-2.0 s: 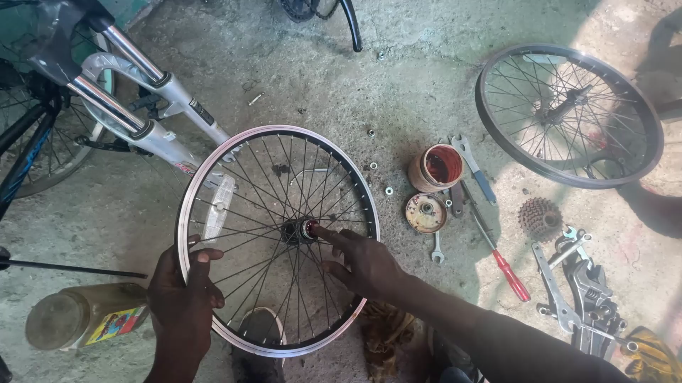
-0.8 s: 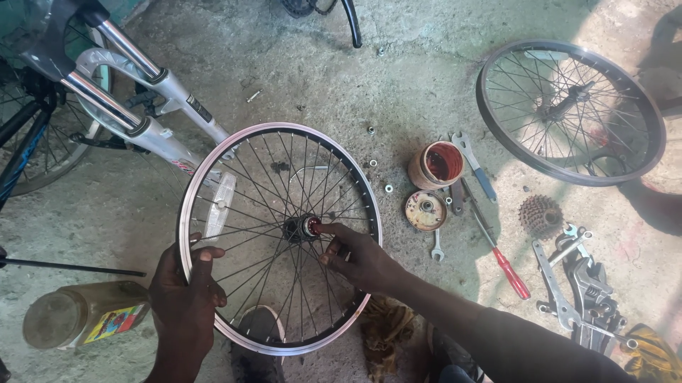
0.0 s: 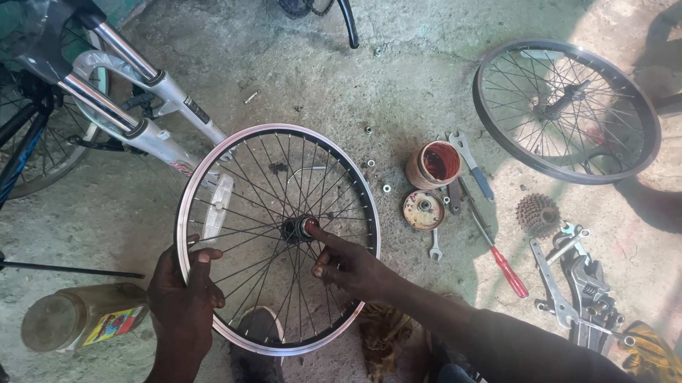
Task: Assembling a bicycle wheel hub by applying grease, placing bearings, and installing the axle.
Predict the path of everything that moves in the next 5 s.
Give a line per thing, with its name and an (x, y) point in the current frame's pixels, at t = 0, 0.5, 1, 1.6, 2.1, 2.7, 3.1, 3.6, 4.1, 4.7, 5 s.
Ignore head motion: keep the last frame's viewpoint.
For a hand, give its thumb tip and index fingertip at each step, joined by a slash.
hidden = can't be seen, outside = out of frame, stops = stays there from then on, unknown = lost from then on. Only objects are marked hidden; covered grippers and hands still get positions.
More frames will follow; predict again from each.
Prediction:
silver and black spoked bicycle wheel with white reflector: (280, 239) (280, 239) (276, 236) (277, 236) (279, 237) (279, 221) (284, 241) (290, 235) stops
left hand: (204, 258)/(195, 238) (202, 258)/(194, 239) (201, 257)/(194, 234) (202, 257)/(195, 236) (203, 257)/(196, 237) (231, 290)/(222, 284) (183, 251)/(188, 219) (213, 262)/(202, 239) stops
right hand: (317, 274)/(308, 227) (320, 278)/(308, 235) (419, 240)/(423, 215) (414, 239)/(416, 221) (413, 236)/(418, 221) (382, 221)/(381, 216) (381, 223)/(382, 219) (339, 258)/(329, 228) (336, 261)/(321, 227) (317, 273)/(312, 231) (320, 274)/(318, 222)

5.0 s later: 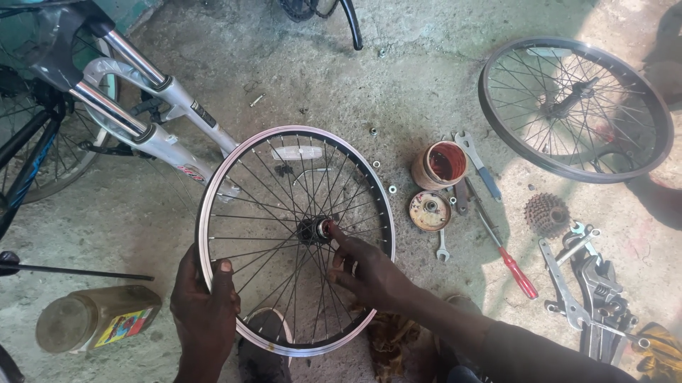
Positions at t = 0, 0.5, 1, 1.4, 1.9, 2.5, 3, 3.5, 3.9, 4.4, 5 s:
right hand: (329, 278)/(327, 225) (329, 268)/(333, 239) (335, 270)/(328, 230) (326, 282)/(326, 227) (327, 276)/(331, 220) (318, 302)/(316, 243) (339, 268)/(330, 233) (336, 266)/(327, 234) (341, 275)/(331, 236) (333, 271)/(324, 232) (342, 258)/(326, 231)

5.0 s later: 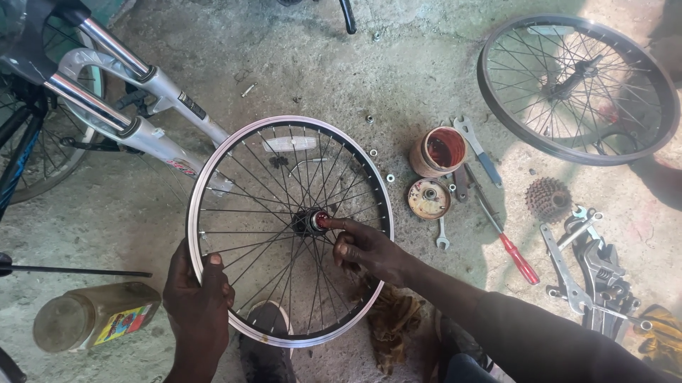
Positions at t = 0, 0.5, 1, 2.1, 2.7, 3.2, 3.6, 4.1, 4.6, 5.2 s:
right hand: (337, 250)/(320, 223) (346, 276)/(327, 242) (358, 254)/(344, 240) (415, 234)/(420, 205) (391, 226)/(392, 197) (343, 260)/(331, 221) (348, 261)/(328, 222) (335, 267)/(322, 218) (334, 270)/(328, 214) (341, 264)/(332, 218)

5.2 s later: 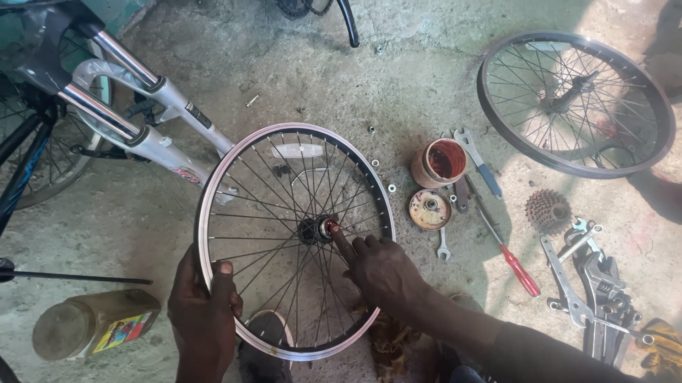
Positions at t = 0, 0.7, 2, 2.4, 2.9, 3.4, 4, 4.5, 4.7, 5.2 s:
silver and black spoked bicycle wheel with white reflector: (297, 239) (297, 241) (298, 243) (298, 243) (368, 279) (346, 273) (302, 236) stops
left hand: (226, 272)/(205, 240) (228, 271)/(209, 239) (227, 274)/(204, 242) (225, 273)/(203, 242) (307, 316)/(338, 262) (260, 260)/(260, 237) (224, 246)/(222, 229) stops
right hand: (344, 272)/(336, 226) (348, 262)/(337, 221) (324, 286)/(327, 224) (343, 277)/(339, 222) (411, 303)/(440, 166) outside/(387, 325) (364, 267)/(359, 224) (352, 261)/(345, 229) (348, 262)/(343, 228) (345, 270)/(341, 226)

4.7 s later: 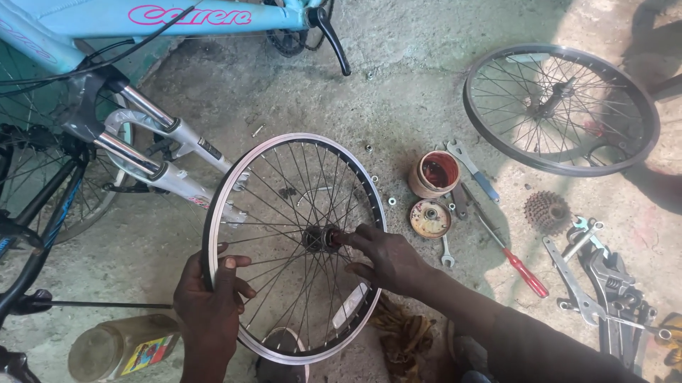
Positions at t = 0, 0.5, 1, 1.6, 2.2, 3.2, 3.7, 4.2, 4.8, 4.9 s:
right hand: (345, 269)/(338, 237) (343, 276)/(337, 236) (354, 265)/(332, 238) (423, 244)/(430, 212) (421, 236)/(427, 206) (414, 229)/(421, 204) (413, 235)/(419, 209) (432, 221)/(428, 216) (422, 228)/(426, 209) (421, 230)/(423, 211)

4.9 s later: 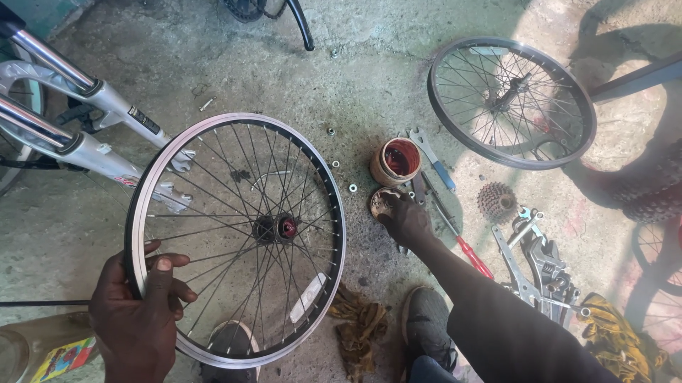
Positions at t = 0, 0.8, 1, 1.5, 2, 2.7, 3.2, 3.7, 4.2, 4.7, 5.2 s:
right hand: (382, 219)/(385, 199) (349, 237)/(342, 212) (319, 260)/(309, 221) (303, 274)/(288, 229) (298, 275)/(285, 229) (296, 275)/(288, 225) (292, 279)/(284, 229) (298, 279)/(293, 223) (298, 273)/(303, 238) (303, 266)/(294, 222) (295, 282)/(289, 235)

